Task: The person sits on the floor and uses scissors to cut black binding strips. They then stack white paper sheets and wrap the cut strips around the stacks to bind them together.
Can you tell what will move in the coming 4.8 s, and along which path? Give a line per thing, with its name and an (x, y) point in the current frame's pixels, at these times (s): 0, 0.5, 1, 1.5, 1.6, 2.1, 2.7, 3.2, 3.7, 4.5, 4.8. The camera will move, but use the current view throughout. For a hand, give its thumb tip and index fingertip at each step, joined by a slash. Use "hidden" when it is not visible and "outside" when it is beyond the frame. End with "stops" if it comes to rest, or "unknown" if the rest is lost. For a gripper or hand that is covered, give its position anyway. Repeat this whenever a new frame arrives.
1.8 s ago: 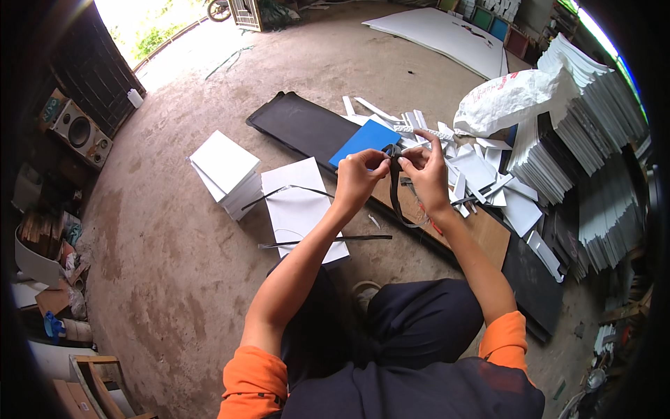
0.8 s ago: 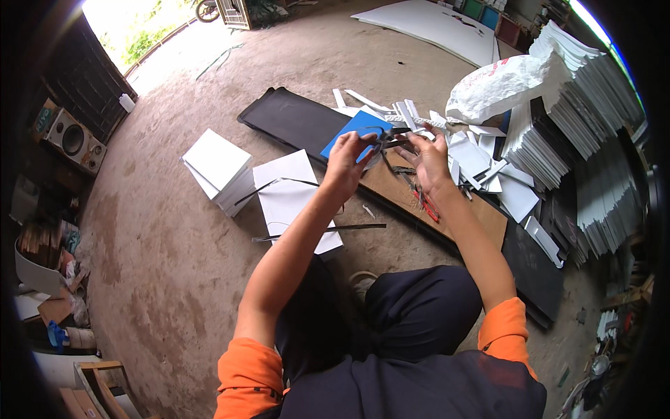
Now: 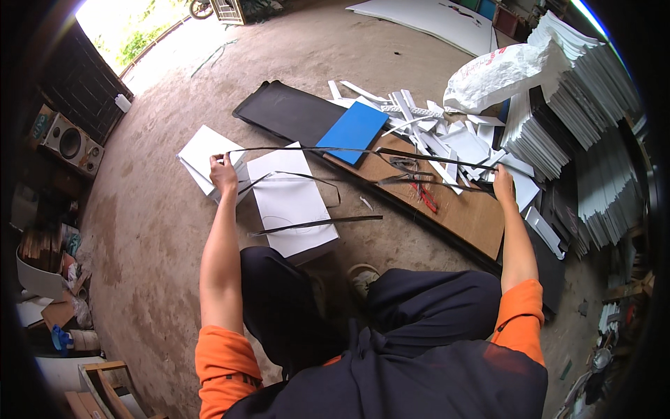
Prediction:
long black binding strip: (366, 152) (389, 203) (380, 176) (357, 145) (364, 135) (390, 148) (403, 218) (400, 219) (395, 224) (396, 172) (381, 183)
thin black binding strip: (429, 182) (440, 230) (449, 265) (447, 230) (442, 230) (438, 233) (474, 226) (457, 219) stops
left hand: (229, 151)/(225, 155) (344, 167)/(347, 155) (356, 147)/(360, 158) (283, 134)/(289, 130) (293, 140)/(288, 134) (368, 149)/(362, 152) (326, 145)/(318, 144) (393, 216)/(391, 211) (391, 229)/(388, 227) (397, 110)/(400, 108) (374, 125)/(378, 123)
right hand: (495, 170)/(495, 167) (454, 153)/(456, 156) (398, 204)/(400, 163) (417, 165)/(408, 151) (419, 161)/(411, 146) (423, 161)/(412, 140) (465, 186)/(477, 170) (414, 217)/(416, 209) (396, 221)/(397, 222) (408, 134)/(401, 129) (384, 145)/(380, 143)

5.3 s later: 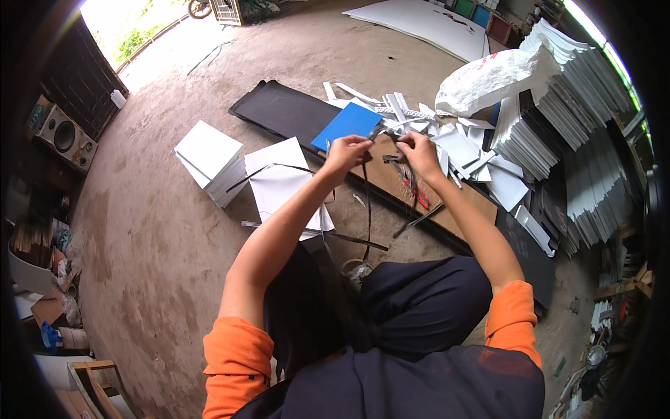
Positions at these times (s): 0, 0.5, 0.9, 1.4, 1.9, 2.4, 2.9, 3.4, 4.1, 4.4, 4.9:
long black binding strip: (367, 194) (350, 145) (367, 177) (378, 171) (361, 152) (335, 174) (376, 149) (349, 216) (343, 209) (346, 212) (363, 207)
black binding strip: (327, 234) (327, 234) (327, 234) (327, 234) (327, 234) (327, 234) (327, 234) (327, 234) (327, 234) (327, 234) (261, 210)
thin black binding strip: (424, 217) (463, 238) (446, 226) (465, 226) (455, 216) stops
left hand: (370, 144)/(369, 143) (267, 121)/(268, 121) (336, 122)/(335, 123) (357, 107)/(366, 113) (316, 135)/(316, 134) (336, 132)/(339, 133) (356, 145)/(357, 155) (336, 132)/(345, 141) (343, 145)/(348, 159) (358, 167)/(358, 182) (337, 193)/(336, 186)
right hand: (401, 145)/(401, 144) (493, 194)/(492, 193) (442, 178)/(451, 167) (381, 152)/(377, 152) (416, 162)/(416, 166) (403, 163)/(407, 162) (430, 134)/(426, 134) (409, 143)/(404, 139) (373, 161)/(368, 160) (355, 138)/(346, 142) (393, 147)/(387, 152)

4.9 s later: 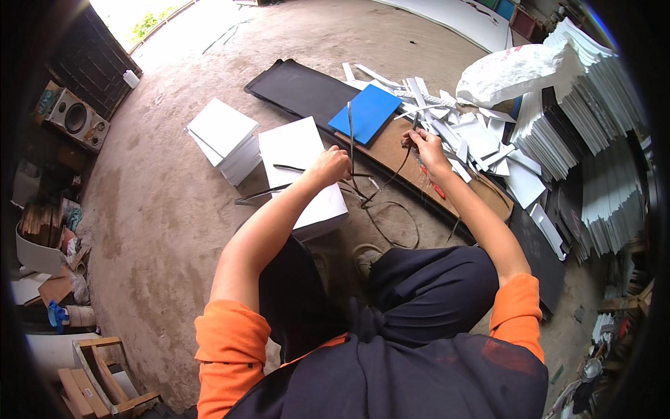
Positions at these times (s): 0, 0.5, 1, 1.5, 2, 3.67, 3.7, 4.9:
long black binding strip: (377, 192) (360, 179) (322, 163) (334, 171) (338, 170) (340, 170) (339, 169) (344, 162)
black binding strip: (272, 191) (275, 147) (270, 153) (283, 148) (295, 149) (306, 135) (306, 133) (321, 120)
left hand: (351, 176)/(350, 169) (295, 104)/(300, 104) (280, 117)/(284, 117) (295, 114)/(290, 122) (307, 112)/(298, 120) (327, 126)/(328, 125) (329, 125)/(330, 124) (340, 117)/(344, 116)
right hand: (411, 132)/(404, 137) (357, 116)/(352, 126) (295, 111)/(292, 111) (302, 107)/(297, 109) (313, 104)/(308, 107) (355, 119)/(362, 122) (355, 120)/(361, 123) (353, 118)/(351, 100)

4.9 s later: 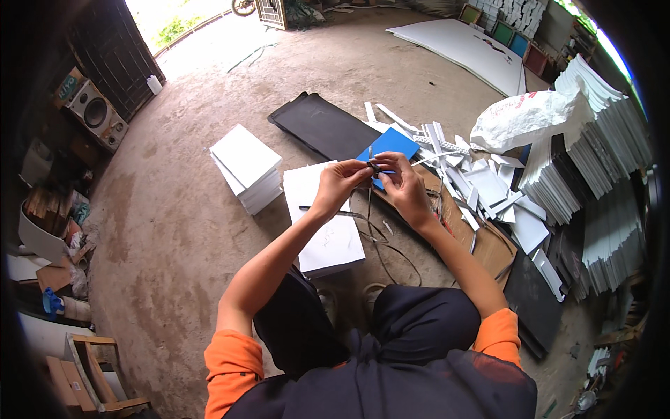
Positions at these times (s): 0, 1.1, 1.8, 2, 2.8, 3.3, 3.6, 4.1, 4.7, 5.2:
black binding strip: (358, 180) (332, 211) (359, 180) (358, 179) (352, 199) (353, 194) (352, 195) (349, 203) (357, 177) (364, 174)
left hand: (370, 171)/(373, 169) (370, 177)/(372, 183) (373, 174)/(372, 166) stops
right hand: (383, 174)/(382, 157) (377, 182)/(386, 162) (382, 171)/(393, 152) (381, 172)/(390, 153) (379, 171)/(386, 157) (380, 168)/(388, 154) (379, 166)/(388, 153) (378, 166)/(387, 153) (377, 169)/(387, 153) (388, 165)/(400, 151)

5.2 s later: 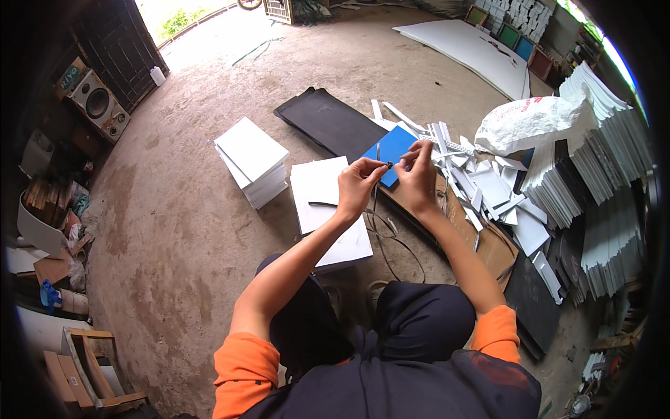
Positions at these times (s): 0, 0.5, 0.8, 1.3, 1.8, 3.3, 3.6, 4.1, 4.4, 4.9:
long black binding strip: (374, 209) (374, 210) (374, 211) (374, 212) (375, 215) (376, 215) (377, 216) (375, 217) (377, 215) (378, 222)
black binding strip: (375, 171) (368, 188) (371, 171) (372, 171) (368, 194) (370, 189) (373, 195) (380, 179) (371, 182) (360, 208)
left hand: (383, 167)/(383, 165) (379, 165)/(382, 163) (380, 167)/(379, 162) (383, 166)/(381, 160) (379, 170)/(380, 171) (382, 174)/(381, 170) (388, 175)/(386, 172) (390, 173)/(374, 172) (381, 178)/(365, 176) (384, 191)/(377, 192)
right hand: (399, 163)/(412, 149) (392, 161)/(396, 152) (392, 161)/(399, 150) (393, 161)/(398, 148) (389, 173)/(391, 172) (393, 170)/(407, 157) (395, 171)/(407, 156) (400, 169)/(412, 159) (425, 168)/(432, 160) (387, 202)/(390, 193)

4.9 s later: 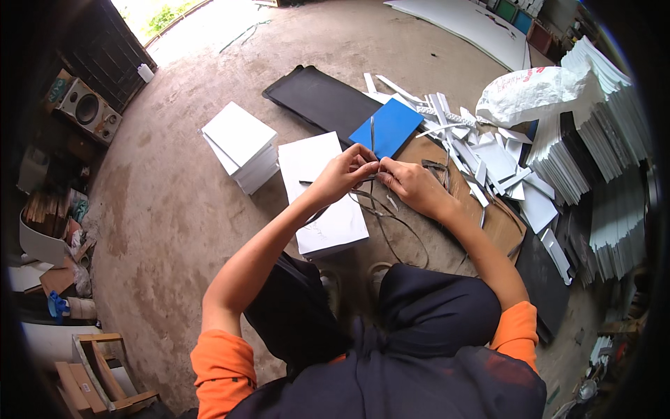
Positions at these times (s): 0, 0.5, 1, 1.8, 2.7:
long black binding strip: (372, 201) (385, 222) (388, 216) (388, 212) (368, 218)
black binding strip: (351, 186) (361, 194) (368, 196) (371, 173) (298, 203)
left hand: (376, 165)/(370, 167) (380, 193)/(360, 195) (379, 196)/(355, 190) (383, 183)/(382, 172) (266, 208)/(277, 196)
right hand: (380, 178)/(384, 168) (379, 207)/(373, 203) (392, 213)/(391, 211) (391, 186)/(395, 193) (338, 199)/(340, 200)

